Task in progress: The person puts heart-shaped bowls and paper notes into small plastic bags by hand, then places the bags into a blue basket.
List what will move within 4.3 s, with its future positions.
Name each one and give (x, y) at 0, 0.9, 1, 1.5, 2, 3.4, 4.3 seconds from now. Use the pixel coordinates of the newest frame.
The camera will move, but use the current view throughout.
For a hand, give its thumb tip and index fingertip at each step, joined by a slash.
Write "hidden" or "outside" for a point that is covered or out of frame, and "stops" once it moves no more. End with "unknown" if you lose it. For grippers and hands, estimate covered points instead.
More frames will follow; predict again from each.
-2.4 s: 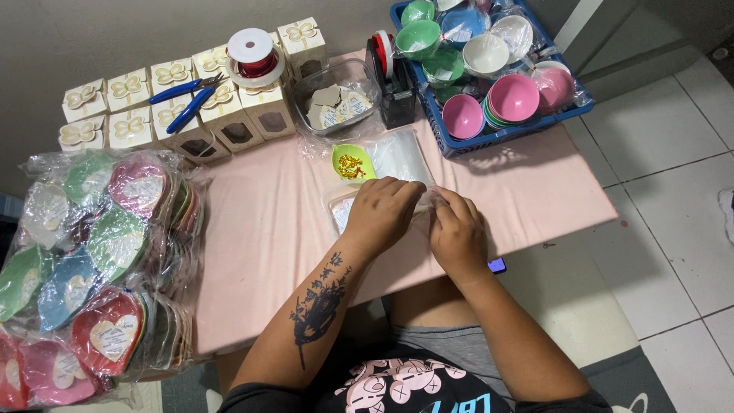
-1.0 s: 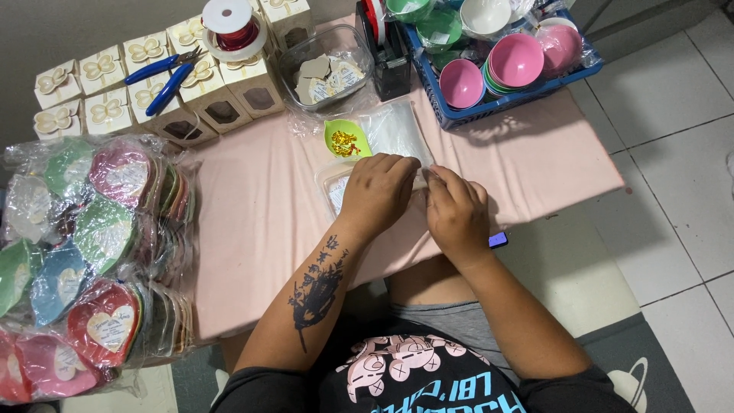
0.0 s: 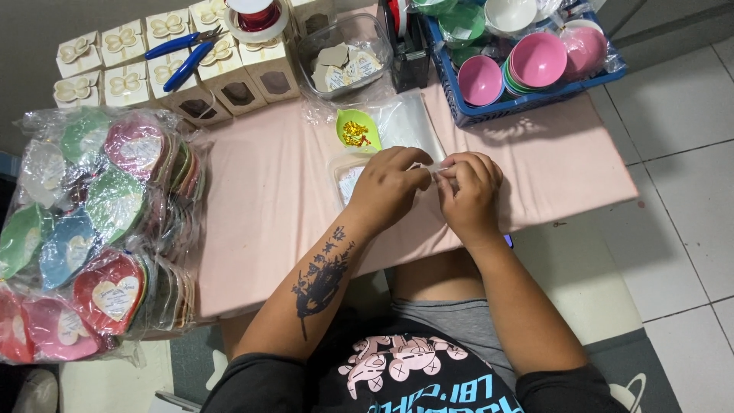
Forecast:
small clear plastic bag: (436, 170) (472, 175) (493, 181) (451, 179) (371, 130) (332, 139) (317, 137)
left hand: (418, 175)/(425, 184) (419, 192)/(424, 172) (419, 192)/(425, 172) (430, 181)/(432, 134) (328, 119)/(325, 111) (299, 126)/(304, 127) (291, 115)/(307, 84)
right hand: (438, 173)/(446, 177) (525, 173)/(514, 168) (544, 170)/(539, 168) (493, 155)/(501, 153) (406, 133)/(421, 113) (365, 145)/(354, 131) (329, 172)/(321, 153)

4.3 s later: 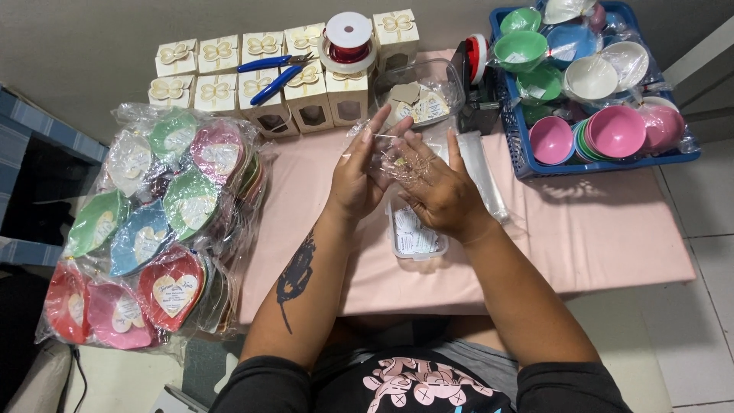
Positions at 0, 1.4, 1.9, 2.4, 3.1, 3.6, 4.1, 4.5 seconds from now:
small clear plastic bag: (388, 156) (380, 139) (377, 134) (367, 130) (399, 129) (407, 141) (411, 143) (380, 137)
small pink bowl: (550, 140) (540, 145) (531, 107) (433, 141) (415, 134) (417, 143) (398, 153) (365, 142)
left hand: (368, 132)/(385, 106) (378, 139)/(392, 141) (369, 134)/(383, 132) (363, 134)/(377, 125) (416, 156)/(395, 115) (365, 132)/(385, 118) (399, 154)/(396, 129) (356, 133)/(360, 132)
right hand: (396, 191)/(390, 171) (549, 124)/(529, 127) (557, 85)/(555, 81) (458, 127)/(452, 119) (440, 123)/(445, 126) (451, 123)/(456, 126) (433, 138)/(452, 103) (422, 147)/(432, 120)

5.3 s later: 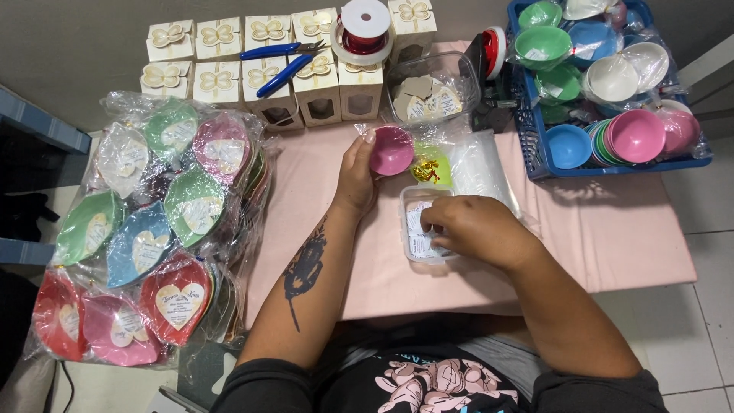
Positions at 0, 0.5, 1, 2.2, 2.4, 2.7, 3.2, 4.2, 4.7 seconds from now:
small clear plastic bag: (401, 145) (402, 142) (411, 140) (407, 148) (408, 143) (405, 150) (403, 152) (372, 128) (366, 128)
small pink bowl: (389, 151) (390, 147) (391, 148) (395, 152) (395, 148) (393, 156) (392, 157) (370, 143) (368, 146)
small white paper note: hidden (430, 214) (444, 133) (395, 157) (393, 151) (393, 159) (395, 161) hidden hidden
left hand: (373, 133)/(390, 129) (379, 132)/(397, 128) (389, 133)/(395, 126) (392, 134)/(399, 136) (383, 134)/(389, 124) (390, 142)/(395, 131) (393, 145)/(392, 129) (364, 137)/(368, 122) (342, 129)/(362, 120)
right hand: (438, 244)/(432, 230) (443, 216)/(433, 215) (460, 129)/(462, 110) (433, 139)/(428, 113) (440, 135)/(431, 116) (418, 150)/(421, 128) (428, 138)/(426, 127) (449, 143)/(446, 116) (395, 182)/(386, 148)

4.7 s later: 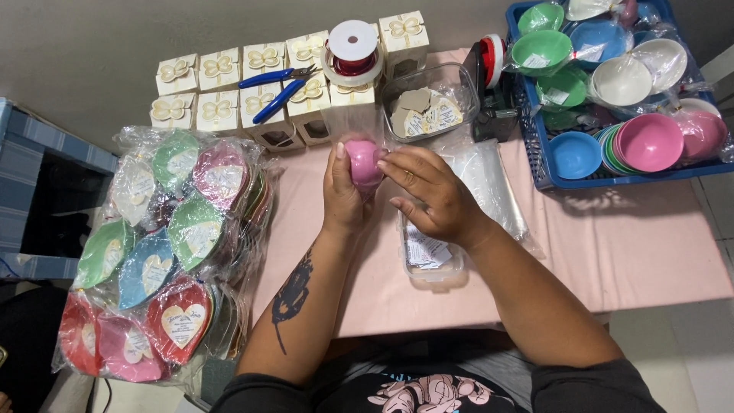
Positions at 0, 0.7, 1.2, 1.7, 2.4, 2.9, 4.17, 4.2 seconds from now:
small clear plastic bag: (360, 145) (361, 150) (379, 164) (392, 170) (401, 179) (400, 179) (389, 174) (389, 174)
small pink bowl: (362, 163) (364, 164) (380, 176) (388, 180) (389, 188) (389, 190) (381, 183) (381, 183)
left hand: (338, 146)/(359, 135) (337, 148)/(361, 143) (367, 159)/(382, 146) (381, 174)/(398, 153) (408, 194)/(412, 161) (411, 192)/(418, 172) (398, 174)/(398, 163) (399, 175)/(398, 163)
right hand: (389, 198)/(378, 164) (388, 202)/(379, 170) (390, 193)/(382, 163) (392, 189)/(394, 169) (400, 177)/(399, 174) (413, 167)/(421, 160) (405, 174)/(397, 165) (406, 173)/(397, 164)

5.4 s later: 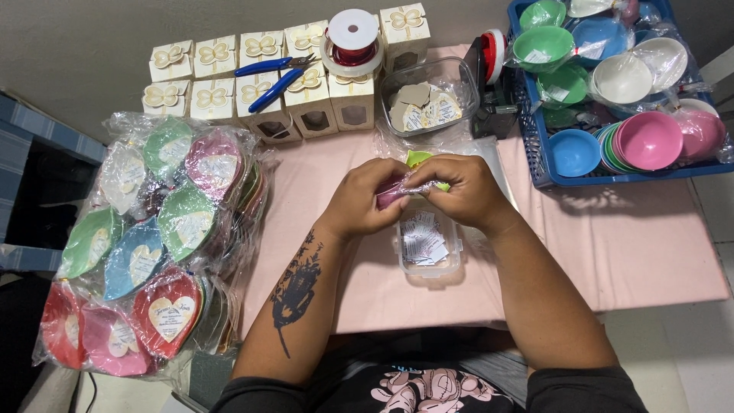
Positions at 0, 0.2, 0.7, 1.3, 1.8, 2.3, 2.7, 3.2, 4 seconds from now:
small clear plastic bag: (404, 189) (402, 184) (399, 177) (398, 177) (396, 179) (395, 179) (390, 179) (391, 185) (399, 188)
small pink bowl: (389, 194) (385, 187) (384, 179) (388, 180) (386, 181) (384, 182) (378, 182) (380, 187) (385, 189)
left hand: (411, 203)/(410, 177) (401, 188)/(409, 172) (396, 182)/(397, 163) (397, 179)/(400, 162) (395, 179)/(400, 166) (403, 187)/(407, 173) (399, 184)/(404, 173) (400, 189)/(407, 182) (401, 199)/(404, 172)
right hand: (415, 187)/(407, 184) (414, 186)/(406, 182) (420, 184)/(404, 175) (412, 166)/(404, 161) (404, 180)/(401, 165) (408, 175)/(401, 174) (405, 180)/(396, 171) (404, 182)/(400, 181) (409, 184)/(409, 184)

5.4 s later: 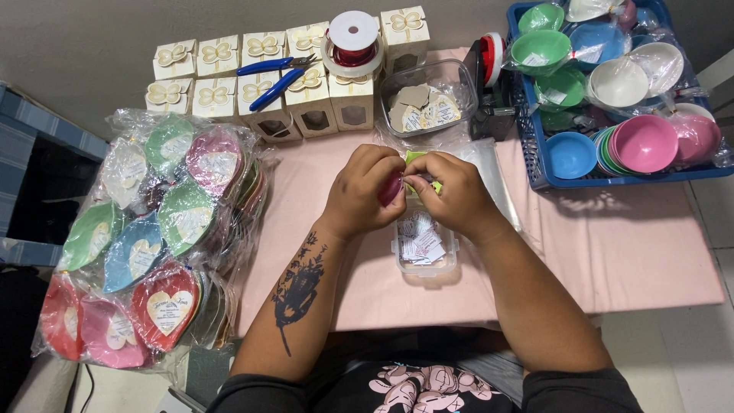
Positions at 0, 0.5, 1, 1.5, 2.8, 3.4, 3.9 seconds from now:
small clear plastic bag: (398, 184) (389, 181) (391, 182) (395, 181) (392, 170) (392, 179) (381, 175)
small pink bowl: (389, 188) (381, 184) (382, 184) (386, 185) (385, 171) (385, 180) (370, 176)
left hand: (404, 186)/(405, 169) (398, 191)/(401, 175) (400, 193)/(404, 180) (406, 191)/(404, 161) (407, 181)/(391, 149) (389, 172)/(404, 163) (393, 177)/(387, 170)
right hand: (409, 177)/(406, 174) (402, 190)/(395, 178) (403, 185)/(402, 184) (407, 179)/(406, 173) (415, 165)/(407, 164) (404, 175)/(397, 178) (401, 175)/(398, 174)

